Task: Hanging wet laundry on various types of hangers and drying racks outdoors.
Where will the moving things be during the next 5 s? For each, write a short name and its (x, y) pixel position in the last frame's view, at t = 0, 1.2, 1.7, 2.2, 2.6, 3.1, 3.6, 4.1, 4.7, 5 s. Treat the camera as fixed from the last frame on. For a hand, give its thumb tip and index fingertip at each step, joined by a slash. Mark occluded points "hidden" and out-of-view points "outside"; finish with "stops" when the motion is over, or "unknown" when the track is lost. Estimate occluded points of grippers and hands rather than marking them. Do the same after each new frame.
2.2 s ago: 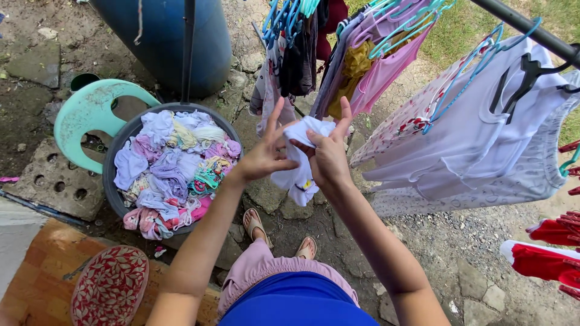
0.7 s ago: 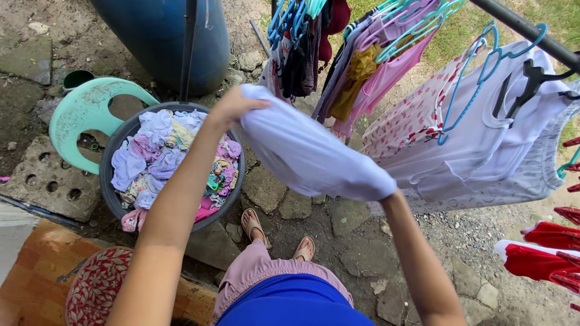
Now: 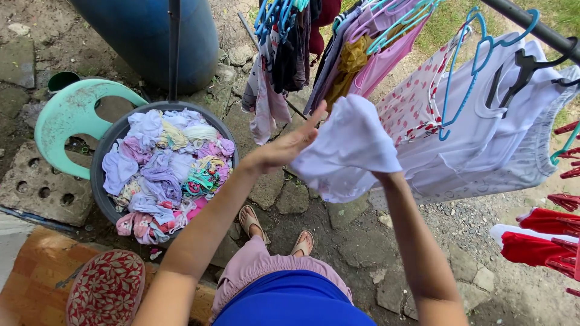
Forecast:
white top with colorful print: (349, 149) (323, 155) (301, 143) (296, 181) (261, 161) (200, 97) (161, 99) (179, 86) (250, 109) (334, 146)
dark blue hanger: hidden hidden hidden hidden hidden hidden outside outside (361, 121) (394, 135)
left hand: (315, 128)/(322, 114) (318, 173)/(329, 171) (197, 111)/(192, 107) (285, 148)/(290, 131) (200, 104)/(218, 96) (170, 84)/(178, 60) (138, 67)/(144, 45) (153, 55)/(167, 29) (243, 91)/(277, 48) (326, 120)/(373, 85)
right hand: (351, 154)/(362, 122) (385, 118)/(320, 104) (398, 90)/(341, 104) (249, 158)/(280, 160) (273, 109)/(291, 131) (215, 36)/(212, 35) outside outside (418, 150)/(415, 152) (447, 161)/(442, 164)

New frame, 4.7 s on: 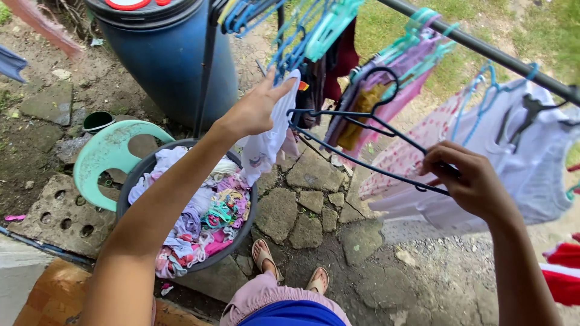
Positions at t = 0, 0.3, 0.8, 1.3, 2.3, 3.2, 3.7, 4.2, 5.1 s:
white top with colorful print: (269, 131) (356, 167) (456, 214) (457, 232) (481, 289) (543, 307) (514, 196) (502, 171) (547, 170)
dark blue hanger: (373, 140) (400, 150) (528, 156) (461, 195) (505, 274) (539, 260) (551, 144) (523, 130) (520, 121)
white tank top on black hanger: (494, 140) (494, 140) (494, 140) (494, 140) (494, 140) (462, 149) (455, 152) (449, 142) (440, 165)
left hand: (263, 115)/(295, 77) (341, 140)/(384, 108) (473, 170)/(496, 153) (454, 193)/(467, 186) (454, 206)/(473, 198) (480, 135)/(512, 116) (474, 146)/(508, 126) (461, 122)/(453, 109) (399, 125)/(400, 106)
right hand: (429, 167)/(426, 168) (458, 177)/(454, 179) (423, 197)/(427, 197) (523, 240)/(517, 216) outside outside (555, 187)/(547, 187) (482, 172)/(496, 167) (412, 172)/(446, 153)

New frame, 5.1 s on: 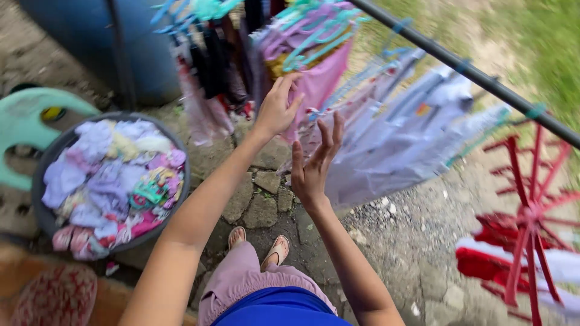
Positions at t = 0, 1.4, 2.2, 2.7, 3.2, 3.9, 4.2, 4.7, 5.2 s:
white top with gray print: (131, 177) (131, 177) (119, 192) (19, 184) (114, 168) (180, 194) (204, 207) (230, 205) (188, 179)
left hand: (303, 95)/(301, 74) (163, 202)/(161, 204) (134, 199)/(139, 201) (26, 194)/(42, 182) (98, 172)/(128, 157) (164, 186)/(178, 165) (264, 254)/(247, 248) (265, 236)/(263, 234) (214, 188)/(213, 174)
right hand: (297, 140)/(322, 119) (99, 181)/(93, 160) (117, 175)/(115, 156) (117, 173)/(137, 154) (160, 156)/(144, 147) (234, 168)/(228, 162) (203, 173)/(207, 183) (220, 178)/(232, 177) (195, 159)/(200, 157)

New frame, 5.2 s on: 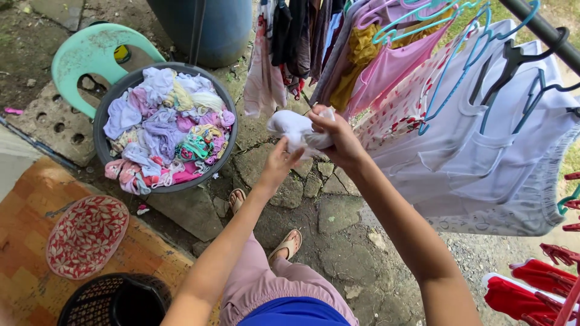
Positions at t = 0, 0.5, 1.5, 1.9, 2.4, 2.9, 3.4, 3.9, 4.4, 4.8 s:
white top with gray print: (299, 131) (314, 147) (305, 121) (300, 137) (323, 122) (329, 123) (311, 138) (327, 141) (343, 89) (288, 112)
left hand: (303, 150)/(300, 137) (251, 151)/(241, 144) (268, 67)/(269, 69) (265, 79)/(282, 92) (259, 133)/(293, 85) (265, 141)/(290, 75) (336, 128)/(356, 48) (341, 92)/(359, 37) (375, 80)/(394, 35) (327, 27)/(332, 30)
right hand: (313, 114)/(313, 114) (368, 96)/(378, 65) (395, 96)/(400, 95) (382, 126)/(365, 113) (392, 88)/(405, 68) (394, 143)/(392, 92) (313, 145)/(306, 135) (330, 129)/(331, 118) (285, 114)/(299, 95) (310, 117)/(308, 127)

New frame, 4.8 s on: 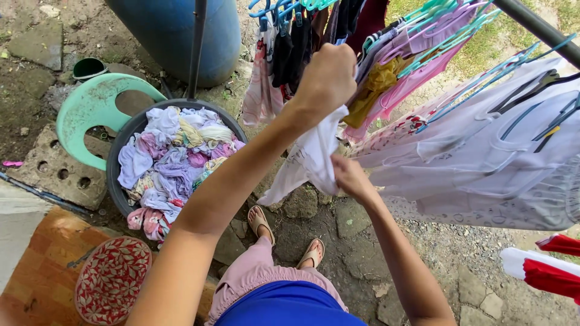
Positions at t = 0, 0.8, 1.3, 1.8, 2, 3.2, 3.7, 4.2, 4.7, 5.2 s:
white top with gray print: (310, 156) (372, 164) (366, 171) (344, 177) (312, 191) (330, 164) (335, 206) (359, 251) (370, 216) (357, 185)
left hand: (345, 72)/(350, 75) (276, 156)/(278, 158) (301, 166)/(295, 144) (306, 176)/(299, 180) (307, 176)/(305, 167) (354, 170)/(357, 156) (327, 199)/(344, 193) (405, 224)/(431, 221) (359, 168)/(370, 175) (327, 150)/(325, 137)
right hand: (331, 155)/(329, 163) (315, 167)/(315, 163) (373, 185)/(373, 178) (365, 187)/(365, 179) (335, 167)/(339, 156) (335, 180)/(342, 174) (390, 182)/(389, 184) (368, 198)/(353, 187) (409, 198)/(358, 197) (425, 169)/(429, 158)

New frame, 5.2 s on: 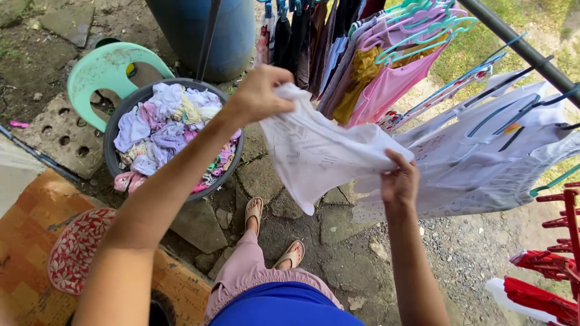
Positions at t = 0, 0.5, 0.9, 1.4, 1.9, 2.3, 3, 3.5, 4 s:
white top with gray print: (322, 154) (304, 133) (280, 115) (258, 94) (244, 63) (250, 58) (259, 64) (251, 73) (303, 73)
black plastic hanger: hidden hidden hidden hidden outside outside outside outside (356, 81)
left hand: (293, 108)/(294, 97) (269, 79)/(283, 87) (243, 67)/(262, 50) (227, 62)/(228, 63) (257, 77)/(269, 53) (246, 73)/(254, 55) (254, 74)/(264, 63) (243, 58)/(261, 52) (291, 74)/(315, 51)
right hand: (390, 151)/(396, 144) (348, 149)/(353, 154) (327, 123)/(338, 124) (294, 97)/(304, 102) outside outside outside (352, 37)/(352, 33) (403, 128)/(401, 119)

